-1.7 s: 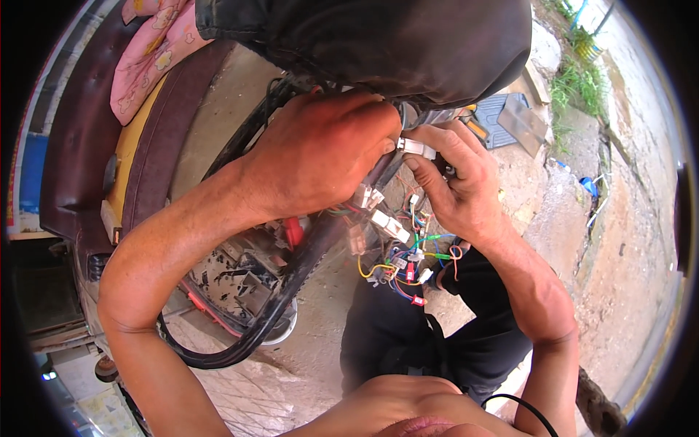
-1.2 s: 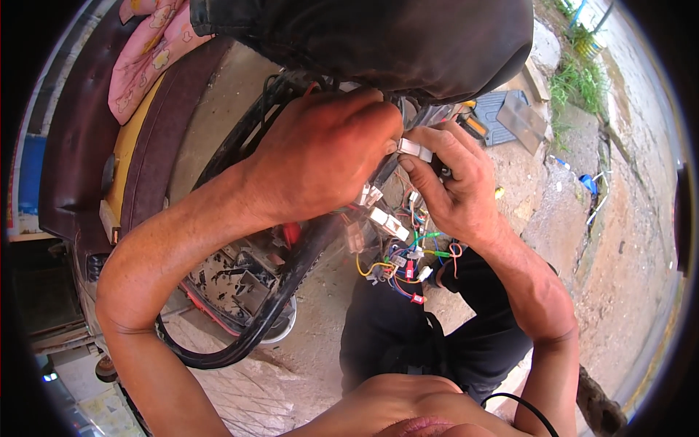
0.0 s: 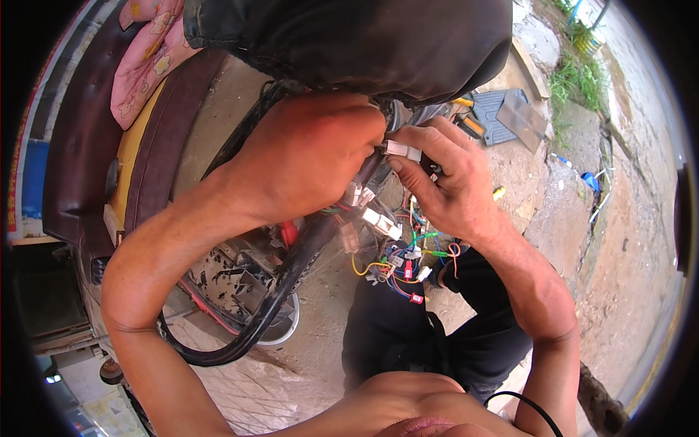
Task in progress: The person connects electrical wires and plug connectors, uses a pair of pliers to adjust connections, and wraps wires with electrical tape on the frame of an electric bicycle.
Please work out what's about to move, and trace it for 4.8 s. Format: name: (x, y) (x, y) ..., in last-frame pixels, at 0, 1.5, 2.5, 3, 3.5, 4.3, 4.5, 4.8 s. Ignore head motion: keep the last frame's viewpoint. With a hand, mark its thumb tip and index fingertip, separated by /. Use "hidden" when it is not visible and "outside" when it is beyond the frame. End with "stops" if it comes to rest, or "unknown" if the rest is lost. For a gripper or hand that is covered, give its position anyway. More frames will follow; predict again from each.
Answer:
large white socket connector: (358, 196) (358, 196) (355, 147) (359, 126) (358, 137) (366, 162) stops
small white connector: (403, 151) (399, 140) (376, 175) stops
multicolored wire harness bundle: (407, 258) (407, 258) (418, 263) (425, 224) (418, 234) (418, 218) stops
left hand: (360, 143)/(363, 140) (363, 135)/(361, 130) (334, 162)/(354, 139) (333, 145)/(358, 117) (338, 160)/(366, 129) (346, 171)/(373, 143) stops
right hand: (399, 163)/(400, 138) (396, 156)/(403, 128) (406, 210)/(413, 185) (426, 177)/(431, 165) (433, 177)/(432, 169) (435, 250)/(440, 251) (415, 252)/(419, 257) (410, 255)/(410, 255)

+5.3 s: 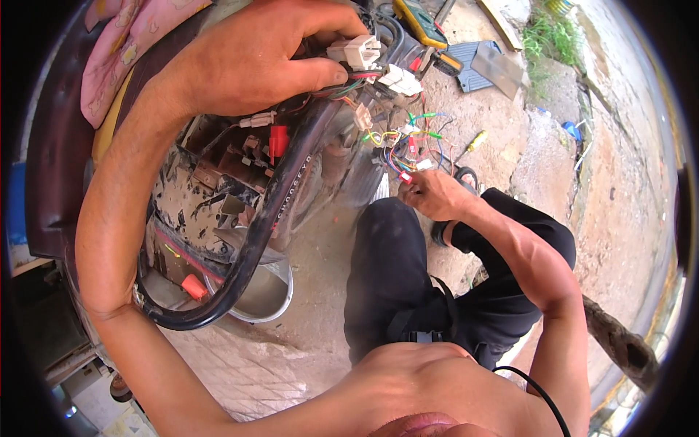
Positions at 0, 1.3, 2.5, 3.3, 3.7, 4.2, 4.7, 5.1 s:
large white socket connector: (358, 52) (314, 7) (342, 23) (355, 48) stops
multicolored wire harness bundle: (405, 149) (407, 150) (384, 171) (387, 169) (395, 174) (406, 167) (395, 166) (388, 166)
loose orange wire: hidden hidden (371, 235) (386, 229) (393, 231) (414, 223) stops
left hand: (331, 78)/(356, 47) (305, 30)/(319, 17) (331, 47)/(344, 27) (338, 69)/(358, 45) stops
right hand: (405, 196)/(410, 194) (422, 108)/(414, 80) (395, 177)/(359, 126) (399, 175)/(362, 127) (402, 154)/(371, 117) (432, 104)/(417, 91) (423, 150)/(436, 151) (410, 146)/(401, 148)

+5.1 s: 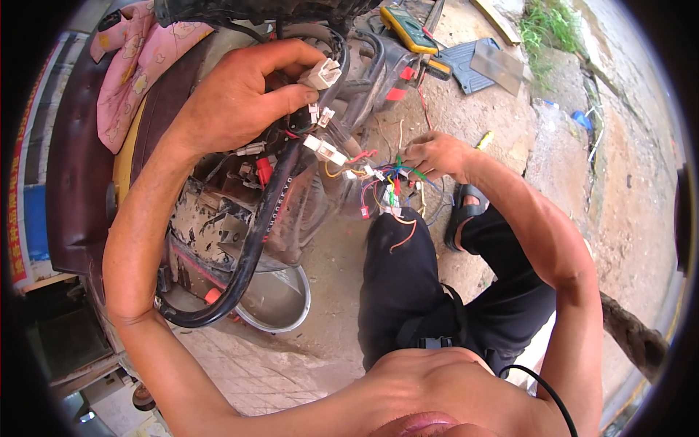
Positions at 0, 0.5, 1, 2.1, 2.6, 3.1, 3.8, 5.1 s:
multicolored wire harness bundle: (388, 176) (384, 178) (396, 171) (423, 142) (428, 138) (445, 157) (436, 186) (416, 169)
loose orange wire: (411, 226) (401, 232) (437, 217) (451, 48) (457, 39) (477, 29) (436, 94) (371, 214)
left hand: (307, 94)/(323, 71) (307, 95)/(323, 70) (309, 97)/(326, 71) (311, 90)/(316, 65) (313, 91)/(323, 67) (312, 83)/(317, 63) (282, 92)/(285, 60) (382, 266)/(384, 267)
right hand: (405, 155)/(399, 158) (394, 161)/(399, 162) (406, 141)/(407, 143) (451, 90)/(446, 93) (455, 82)/(450, 84) (481, 94)/(471, 92) (459, 140)/(445, 140) (429, 123)/(416, 126)

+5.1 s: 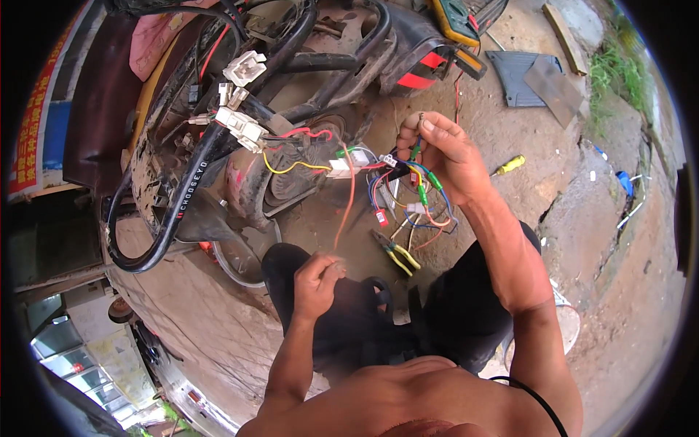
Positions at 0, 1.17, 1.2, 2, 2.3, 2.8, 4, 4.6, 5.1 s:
multicolored wire harness bundle: (395, 175) (373, 179) (373, 179) (381, 181) (366, 193) (373, 204) (369, 171) (362, 171) (362, 171)
loose orange wire: (348, 205) (429, 219) (429, 219) (431, 239) (431, 247) hidden (433, 231) stops
left hand: (338, 263)/(341, 265) (402, 216)/(414, 211) (398, 216)/(410, 211) (358, 252)/(361, 248) (414, 237)/(411, 228) (403, 255)/(401, 268) (372, 227)/(366, 218) (424, 185)/(423, 190) (424, 173)/(416, 178)
right hand: (425, 125)/(408, 124) (394, 136)/(381, 133) (393, 140)/(380, 138) (397, 147)/(386, 146) (380, 171)/(370, 173) (383, 163)/(377, 160) (400, 145)/(388, 142) (445, 111)/(435, 108) (444, 117)/(437, 118)

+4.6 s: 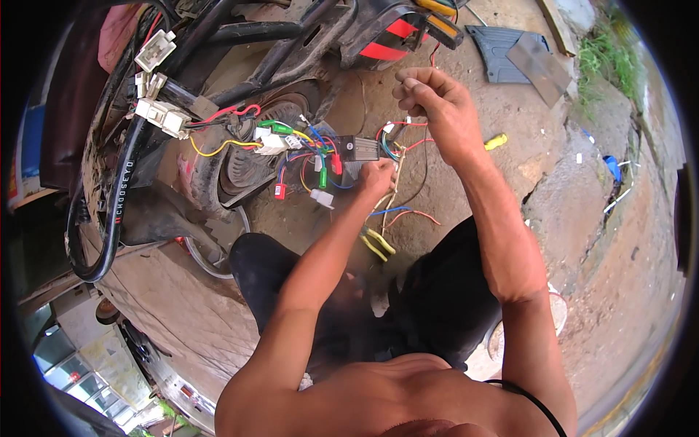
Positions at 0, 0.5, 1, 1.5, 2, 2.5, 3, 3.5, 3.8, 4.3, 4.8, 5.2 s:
large white socket connector: (156, 50) (156, 50) (156, 50) (156, 50) (166, 60) (168, 43) (178, 41) (182, 39) (182, 40) (184, 41) stops
white plug with thick colored wires: hidden hidden hidden (376, 115) (340, 118) (190, 19) (198, 23) (206, 14) (206, 13) (216, 24) (217, 28) (218, 29)
left hand: (386, 164)/(386, 169) (387, 151)/(378, 156) (415, 198)/(406, 205) (341, 325)/(336, 286) (135, 83)/(168, 43) (156, 66)/(159, 45) (162, 59)/(165, 43) (167, 63)/(170, 43) (166, 65)/(169, 44) (170, 61)/(170, 45) (172, 62)/(171, 49) (173, 61)/(168, 50)
right hand: (398, 79)/(387, 77) (398, 85)/(390, 87) (385, 171)/(400, 163) (396, 120)/(381, 108) (358, 125)/(337, 108) (186, 36)/(204, 24) (211, 37)/(212, 5) (239, 29)/outside (238, 25)/outside (228, 44)/(225, 10) (224, 52)/(220, 16) (229, 46)/(221, 18)

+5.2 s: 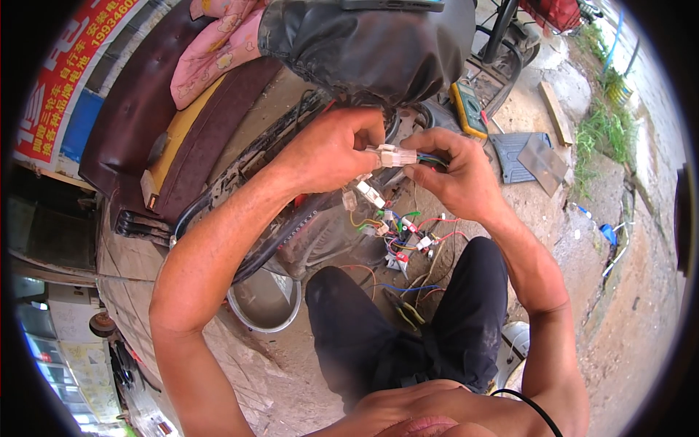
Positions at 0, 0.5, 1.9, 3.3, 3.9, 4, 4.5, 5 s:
left hand: (376, 161)/(372, 152) (382, 160)/(376, 151) (384, 159)/(386, 146) (379, 171)/(385, 154) (368, 164)/(378, 144) (368, 160)/(378, 142) (368, 159)/(375, 146) (372, 150)/(373, 141)
right hand: (413, 170)/(407, 150) (410, 166)/(408, 147) (411, 159)/(414, 174) (404, 173)/(419, 166) (405, 173)/(412, 155) (406, 172)/(412, 153) (402, 169)/(402, 152) (399, 155)/(399, 150)

